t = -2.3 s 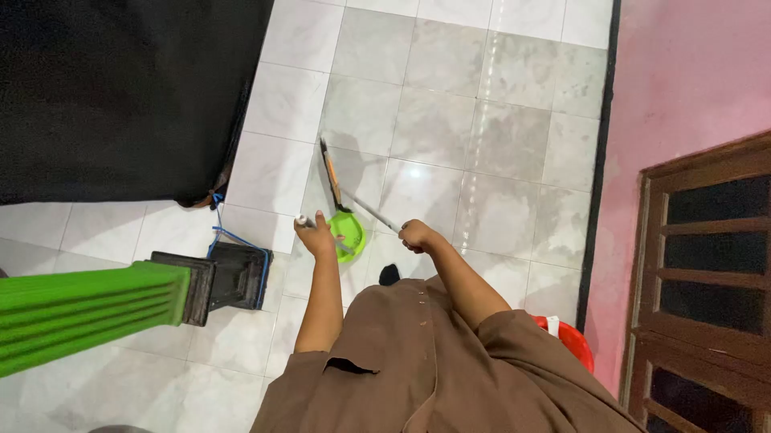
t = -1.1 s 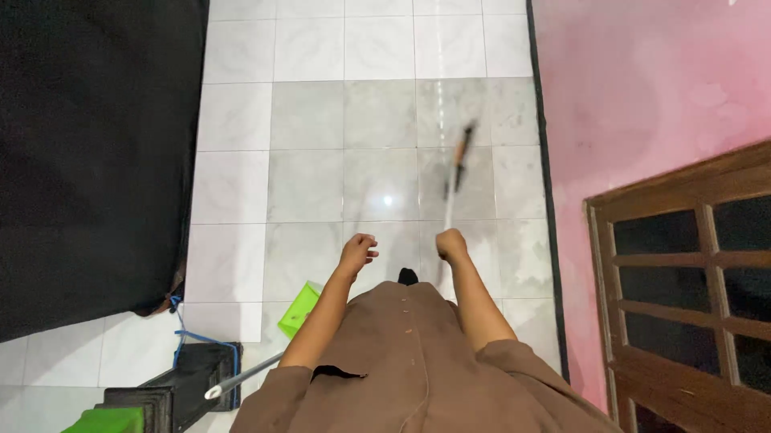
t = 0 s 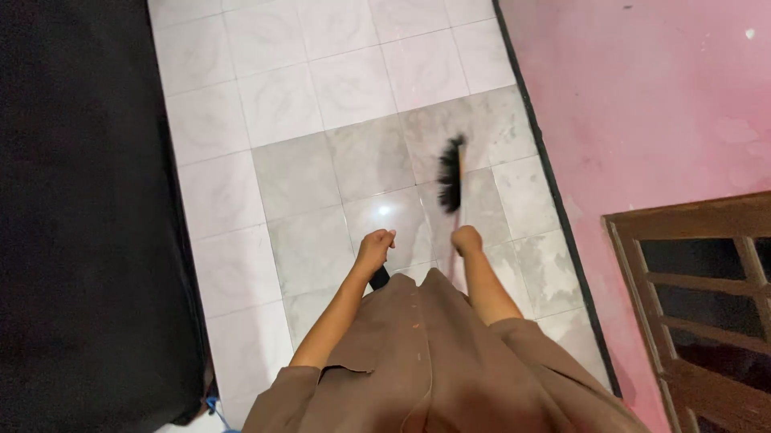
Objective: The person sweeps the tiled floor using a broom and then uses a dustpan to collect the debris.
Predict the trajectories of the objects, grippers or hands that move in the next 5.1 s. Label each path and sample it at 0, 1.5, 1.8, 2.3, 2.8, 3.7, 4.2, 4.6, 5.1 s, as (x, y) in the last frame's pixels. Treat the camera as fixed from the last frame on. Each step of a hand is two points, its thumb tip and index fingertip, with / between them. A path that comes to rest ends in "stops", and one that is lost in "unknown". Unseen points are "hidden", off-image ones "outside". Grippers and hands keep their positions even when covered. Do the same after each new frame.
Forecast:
broom with black bristles: (459, 192) (460, 34) (377, 15) (280, 42) outside outside outside outside outside
left hand: (393, 232)/(392, 248) (359, 85)/(363, 102) (333, 68)/(338, 85) (299, 19)/(302, 36) outside outside outside outside outside
right hand: (456, 235)/(456, 243) (432, 102)/(430, 107) (403, 84)/(403, 87) (342, 71)/(344, 71) (361, 4)/(359, 11) outside outside outside outside

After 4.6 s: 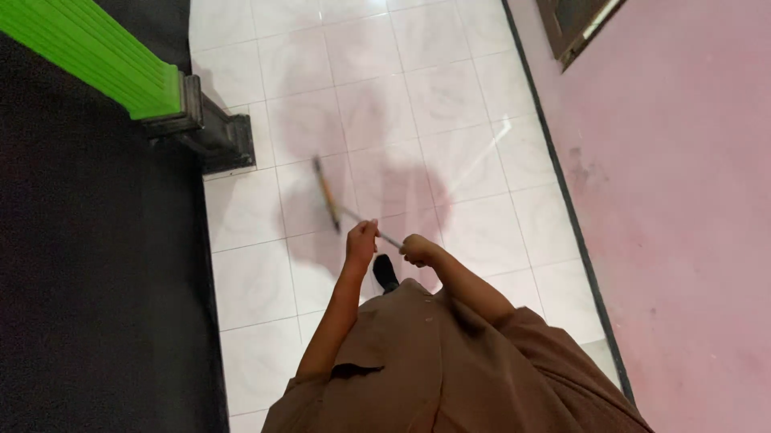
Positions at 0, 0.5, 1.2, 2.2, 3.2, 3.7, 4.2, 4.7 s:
broom with black bristles: (343, 209) (396, 164) (346, 114) (439, 30) (289, 36) outside outside outside
left hand: (375, 220)/(377, 236) (359, 194)/(361, 211) (357, 155)/(361, 171) (308, 61)/(310, 77) (303, 1)/(305, 14) outside outside outside
right hand: (401, 252)/(404, 255) (426, 204)/(428, 209) (392, 171)/(393, 174) (404, 87)/(403, 89) (342, 50)/(343, 52) (382, 2)/(380, 7) outside outside

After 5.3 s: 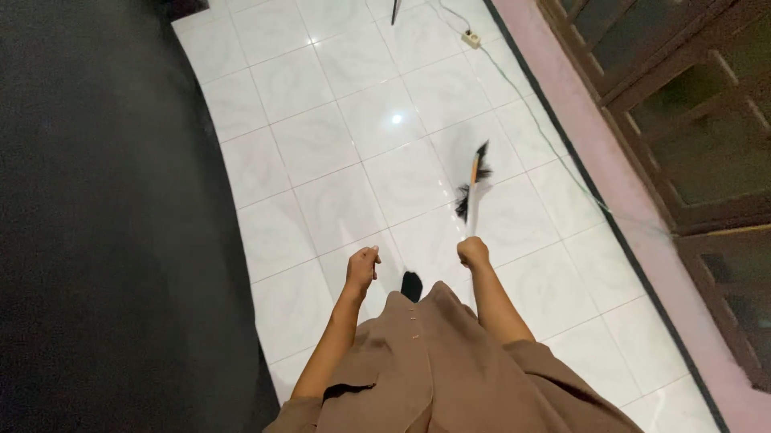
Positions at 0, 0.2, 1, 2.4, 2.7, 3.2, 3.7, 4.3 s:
broom with black bristles: (473, 189) (432, 167) (428, 225) (537, 124) (526, 95) (522, 78) (520, 69) (520, 80)
black tripod light stand: (395, 11) (395, 11) (395, 11) (395, 11) outside outside outside outside
left hand: (376, 246)/(378, 263) (383, 242)/(385, 258) (383, 242)/(383, 258) (454, 64)/(443, 60) (452, 3)/outside outside outside outside
right hand: (462, 251)/(461, 255) (447, 238)/(446, 240) (461, 257)/(461, 263) (547, 58)/(559, 60) (529, 34)/(543, 38) (522, 30)/(535, 34) (521, 13)/(533, 16) (507, 24)/(518, 18)

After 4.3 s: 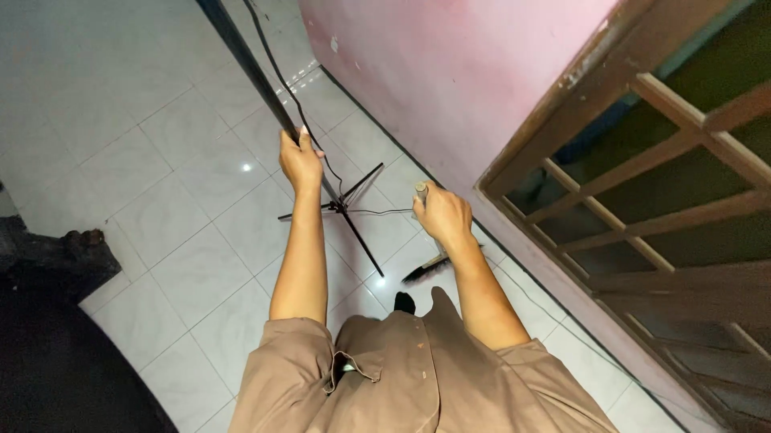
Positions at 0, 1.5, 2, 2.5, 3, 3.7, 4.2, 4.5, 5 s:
broom with black bristles: (438, 256) (408, 252) (398, 257) (408, 252) (392, 255) (323, 324) (295, 418) outside outside
black tripod light stand: (294, 135) (312, 135) (319, 130) (318, 118) (346, 163) stops
left hand: (304, 128)/(303, 135) (322, 127)/(320, 132) (329, 126)/(328, 132) (330, 114)/(328, 115) (330, 152)/(314, 145) (304, 307)/(311, 310) (283, 420)/(292, 422) outside outside
right hand: (415, 200)/(424, 191) (403, 201)/(412, 194) (399, 212)/(407, 209) (408, 225)/(413, 222) (400, 231)/(403, 226) (317, 293)/(323, 288) (315, 429)/(312, 415) outside outside

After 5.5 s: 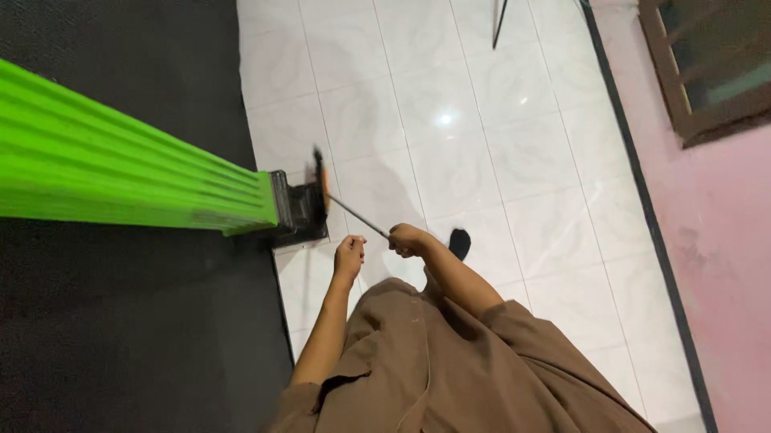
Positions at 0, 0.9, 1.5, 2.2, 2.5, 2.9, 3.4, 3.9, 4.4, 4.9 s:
broom with black bristles: (335, 200) (409, 126) (413, 129) (446, 34) (392, 52) (498, 87) outside (546, 34) (447, 13) (535, 115)
left hand: (361, 237)/(365, 243) (368, 203)/(370, 210) (391, 132)/(394, 141) (404, 63)/(404, 74) (400, 56)/(399, 67) (415, 56)/(412, 66) (447, 37)/(443, 49) (464, 41)/(461, 52) (445, 58)/(444, 69) (440, 99)/(439, 110)
right hand: (395, 243)/(394, 246) (421, 203)/(420, 210) (442, 173)/(437, 173) (437, 108)/(436, 115) (416, 106)/(415, 110) (452, 129)/(448, 131) (475, 64)/(473, 68) (512, 63)/(511, 64) (461, 87)/(459, 89) (504, 156)/(502, 158)

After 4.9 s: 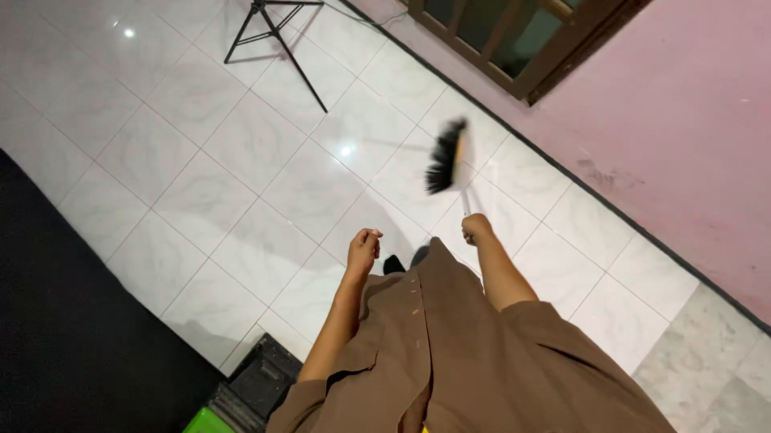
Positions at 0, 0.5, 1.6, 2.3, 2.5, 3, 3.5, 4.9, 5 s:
broom with black bristles: (460, 172) (401, 186) (506, 220) (439, 330) (510, 285) (401, 257) (385, 272) (370, 183) (393, 168)
left hand: (377, 230)/(382, 237) (412, 250)/(418, 256) (436, 347)/(442, 350) (435, 374)/(440, 377) (432, 372)/(437, 374) (420, 346)/(423, 349) (395, 314)/(400, 317) (306, 219)/(313, 225) (310, 217)/(317, 223)
right hand: (461, 222)/(460, 226) (446, 250)/(446, 255) (499, 302)/(499, 305) (501, 357)/(500, 355) (518, 340)/(518, 343) (454, 316)/(454, 319) (442, 289)/(446, 295) (394, 231)/(394, 235) (396, 227)/(395, 229)

